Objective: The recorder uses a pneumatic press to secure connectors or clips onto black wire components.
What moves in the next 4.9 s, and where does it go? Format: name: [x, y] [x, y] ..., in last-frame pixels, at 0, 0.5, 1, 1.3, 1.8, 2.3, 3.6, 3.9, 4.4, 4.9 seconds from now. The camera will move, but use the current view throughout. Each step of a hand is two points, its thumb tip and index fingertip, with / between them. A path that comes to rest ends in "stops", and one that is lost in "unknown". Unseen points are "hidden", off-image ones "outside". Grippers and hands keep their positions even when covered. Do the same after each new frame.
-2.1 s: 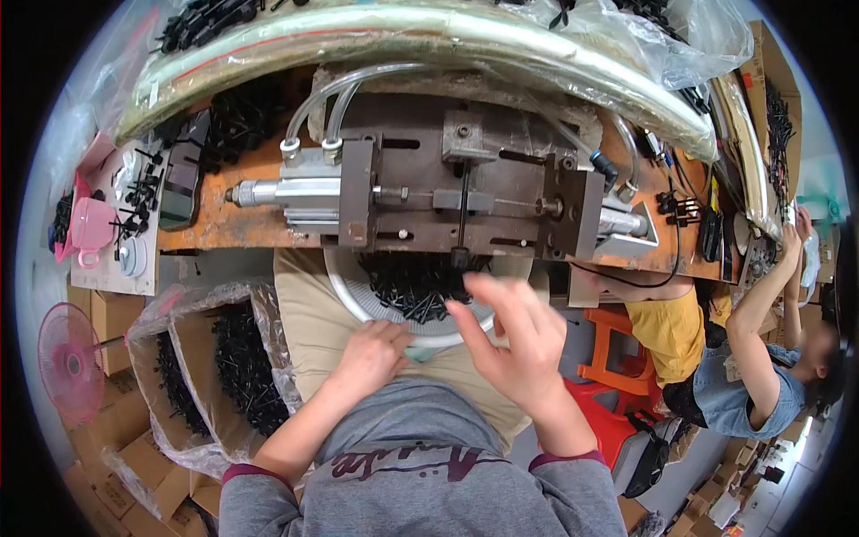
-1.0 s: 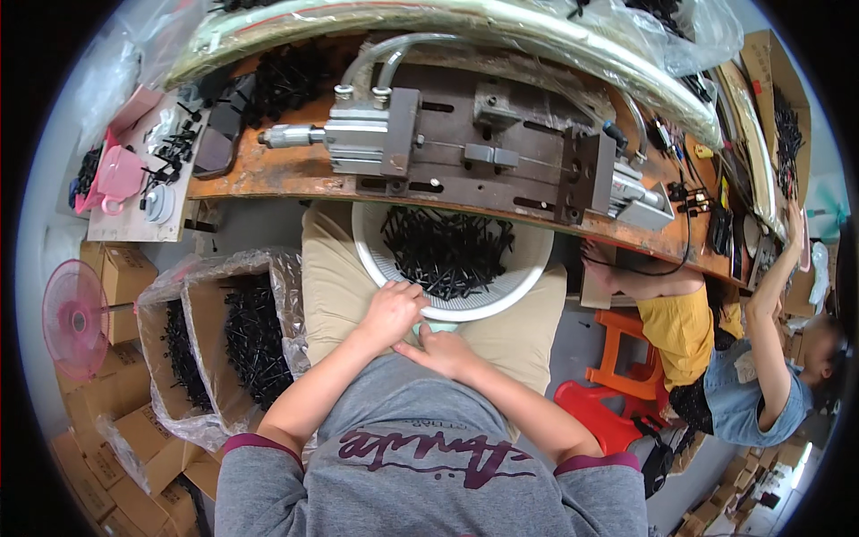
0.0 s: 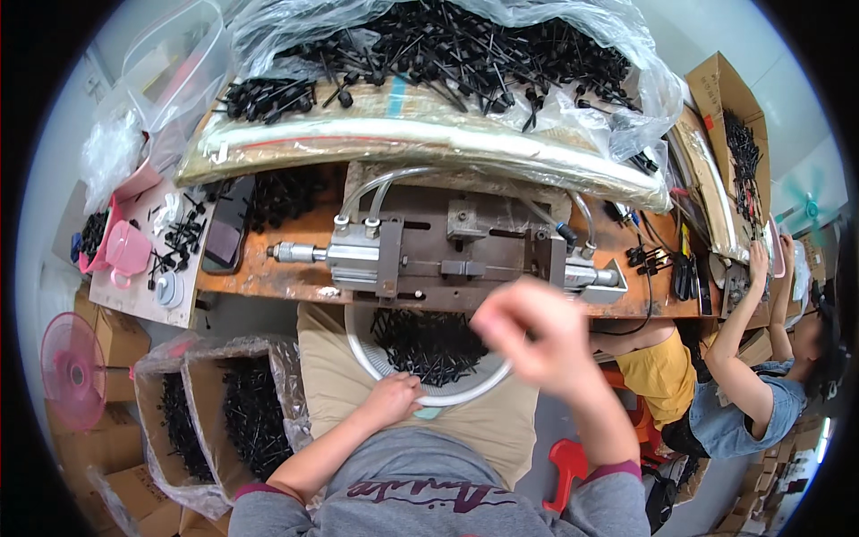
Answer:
small bunch of black connectors: hidden hidden hidden hidden [513, 67] [567, 55] [450, 313] [448, 346] [457, 353] [436, 347]
left hand: [421, 408]/[422, 397] [436, 408]/[446, 376] [433, 401]/[444, 371] [431, 400]/[443, 370] [431, 400]/[443, 373] [435, 404]/[449, 377] [442, 301]/[452, 304] [430, 314]/[440, 298] [431, 328]/[444, 315] [418, 328]/[433, 321]
right hand: [480, 318]/[494, 316] [429, 58]/[495, 31] [445, 71]/[479, 28] [467, 81]/[460, 42] [495, 86]/[496, 69] [554, 44]/[559, 47] [486, 361]/[496, 332] [470, 386]/[494, 367] [487, 392]/[500, 382] [466, 393]/[477, 372]

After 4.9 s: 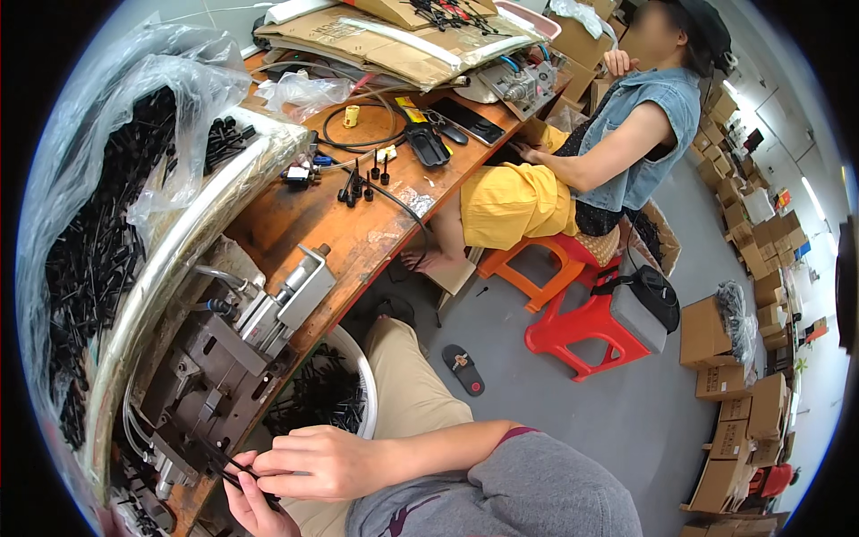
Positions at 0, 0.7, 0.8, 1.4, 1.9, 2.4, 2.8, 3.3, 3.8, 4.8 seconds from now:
small bunch of black connectors: [247, 479] [234, 489] [227, 492] [219, 507] [221, 502] [217, 509] [231, 492] [212, 505] [220, 490] [225, 400]
black stemmed connector: hidden hidden hidden hidden hidden hidden hidden [239, 418] [222, 395] hidden
left hand: [237, 471]/[244, 454] [227, 485]/[230, 465] [224, 484]/[232, 463] [199, 518]/[228, 475] [199, 501]/[212, 475] [199, 500]/[210, 481] [204, 485]/[225, 463] [206, 498]/[209, 462] [239, 487]/[221, 454] [268, 443]/[247, 432]
right hand: [291, 492]/[269, 481] [277, 498]/[251, 485] [275, 484]/[255, 470] [268, 439]/[247, 429] [267, 440]/[250, 429] [265, 447]/[251, 437] [287, 483]/[249, 470] [272, 450]/[250, 434] [263, 434]/[248, 425] [330, 476]/[312, 460]

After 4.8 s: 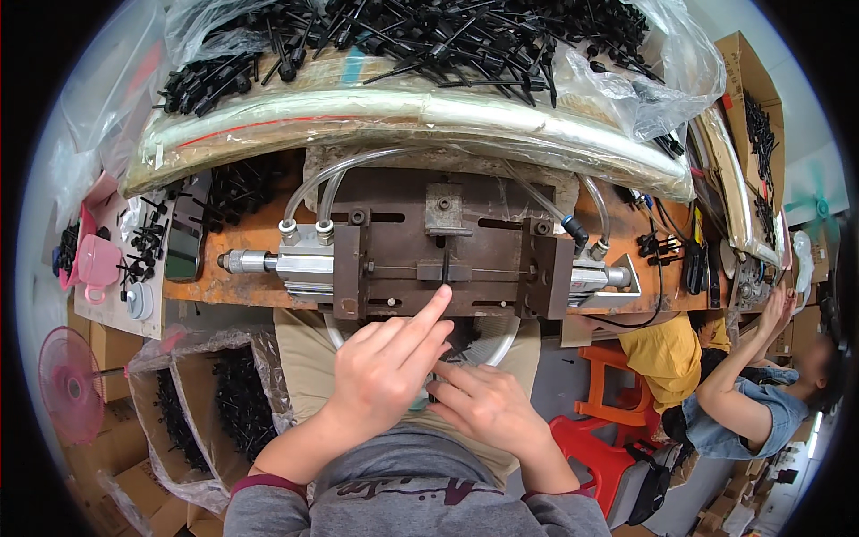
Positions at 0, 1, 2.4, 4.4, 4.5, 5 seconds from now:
small bunch of black connectors: [446, 275] [449, 309] hidden hidden hidden hidden
bunch of black connectors: hidden hidden [587, 3] [554, 292] [555, 291] [560, 41]
black stemmed connector: hidden hidden hidden [443, 265] [443, 265] [456, 330]
left hand: [440, 349]/[441, 325] [442, 384]/[442, 364] [418, 402]/[420, 387] [439, 338]/[445, 317] [439, 337]/[444, 318] [439, 387]/[444, 360]
right hand: [435, 412]/[438, 388] [493, 64]/[494, 29] outside [591, 288]/[595, 275] [595, 288]/[599, 274] [585, 50]/[582, 39]

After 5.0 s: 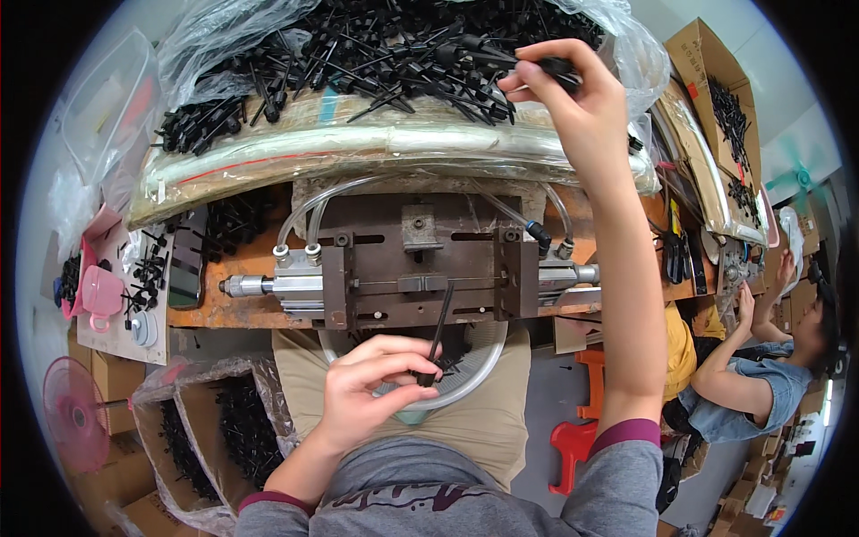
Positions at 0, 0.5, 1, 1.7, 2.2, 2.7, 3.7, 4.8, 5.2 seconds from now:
bunch of black connectors: [507, 62] [491, 98] [491, 98] hidden hidden hidden hidden hidden hidden
black stemmed connector: [438, 336] [419, 358] [476, 380] [83, 138] hidden hidden hidden hidden hidden
black stemmed connector: hidden hidden hidden hidden hidden hidden [483, 377] [465, 387] [462, 390]
left hand: [427, 391]/[429, 364] [407, 410]/[410, 387] [459, 426]/[459, 410] [102, 187]/[80, 163] [338, 325]/[329, 231] [424, 422]/[436, 386] [462, 421]/[480, 398] [438, 429]/[449, 408] [438, 434]/[448, 410]
right hand: [527, 68]/[525, 57] [480, 253]/[470, 219] [490, 353]/[477, 351] [531, 352]/[526, 351] [609, 332]/[614, 310] [646, 264]/[658, 259] [510, 342]/[500, 325] [488, 341]/[477, 343] [484, 348]/[477, 350]

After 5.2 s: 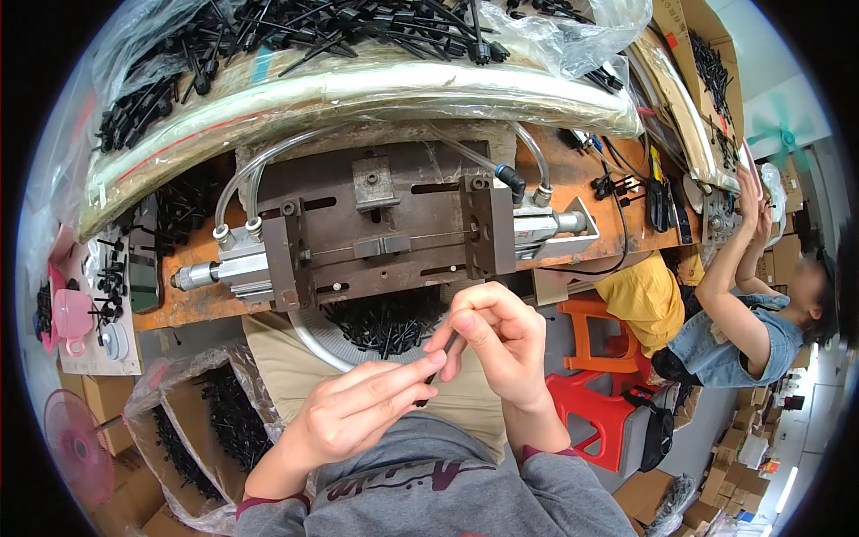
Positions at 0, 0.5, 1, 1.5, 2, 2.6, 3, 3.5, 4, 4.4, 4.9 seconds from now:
black stemmed connector: [439, 362] [428, 340] [385, 247] [384, 242] [385, 238] hidden hidden hidden hidden hidden hidden
bunch of black connectors: hidden hidden hidden hidden hidden [447, 36] [451, 43] outside outside [443, 203] [504, 214]
left hand: [418, 411]/[425, 385] [407, 397]/[414, 372] [396, 330]/[396, 303] [390, 316]/[392, 293] [394, 315]/[391, 295] [404, 397]/[407, 382] [398, 390]/[403, 376] [400, 380]/[403, 362] [429, 390]/[440, 352] [397, 347]/[354, 277] [399, 355]/[399, 326]
right hand: [458, 314]/[451, 316] [444, 321]/[431, 313] [460, 317]/[439, 308] [475, 318]/[450, 318] [516, 81]/[538, 73] [428, 52]/[459, 4] [439, 55]/[451, 31] outside outside [447, 233]/[427, 196] [483, 239]/[491, 216]

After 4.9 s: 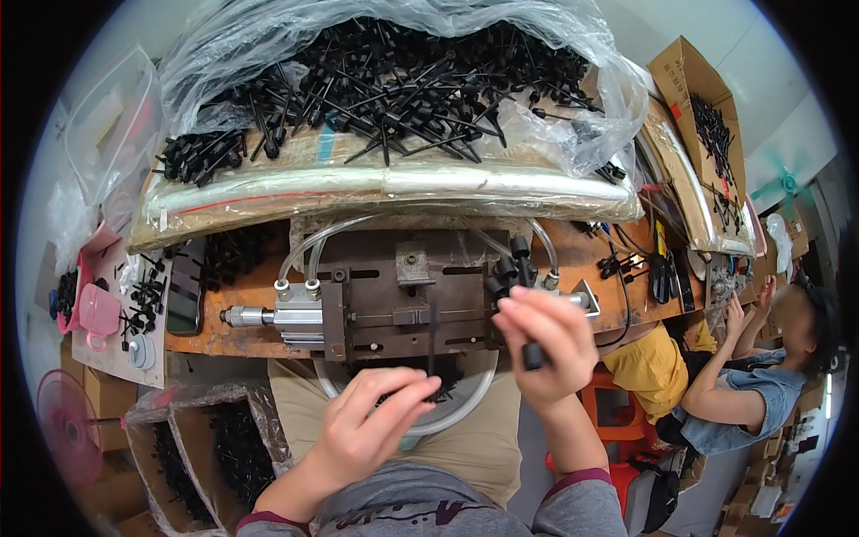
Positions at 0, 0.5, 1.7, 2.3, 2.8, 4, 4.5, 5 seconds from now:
bunch of black connectors: [519, 298] [561, 331] [491, 375] [511, 363] [508, 370] [497, 365] [506, 368] [546, 355]
black stemmed connector: [432, 346] [417, 309] hidden hidden hidden hidden hidden hidden
black stemmed connector: hidden hidden [472, 391] [418, 320] [416, 312] hidden hidden hidden
black stemmed connector: hidden hidden hidden hidden hidden [459, 403] [464, 411] [418, 328]
left hand: [424, 407]/[429, 382] [419, 374]/[421, 356] [451, 426]/[465, 405] [420, 385]/[420, 363] [419, 374]/[419, 358] [437, 451]/[447, 430] [443, 450]/[450, 429] [417, 400]/[418, 380]
right hand: [502, 316]/[510, 300] [564, 340]/[566, 328] [484, 378]/[476, 364] [511, 370]/[516, 358] [500, 374]/[500, 367] [486, 362]/[464, 362] [485, 369]/[471, 379] [519, 366]/[507, 355]

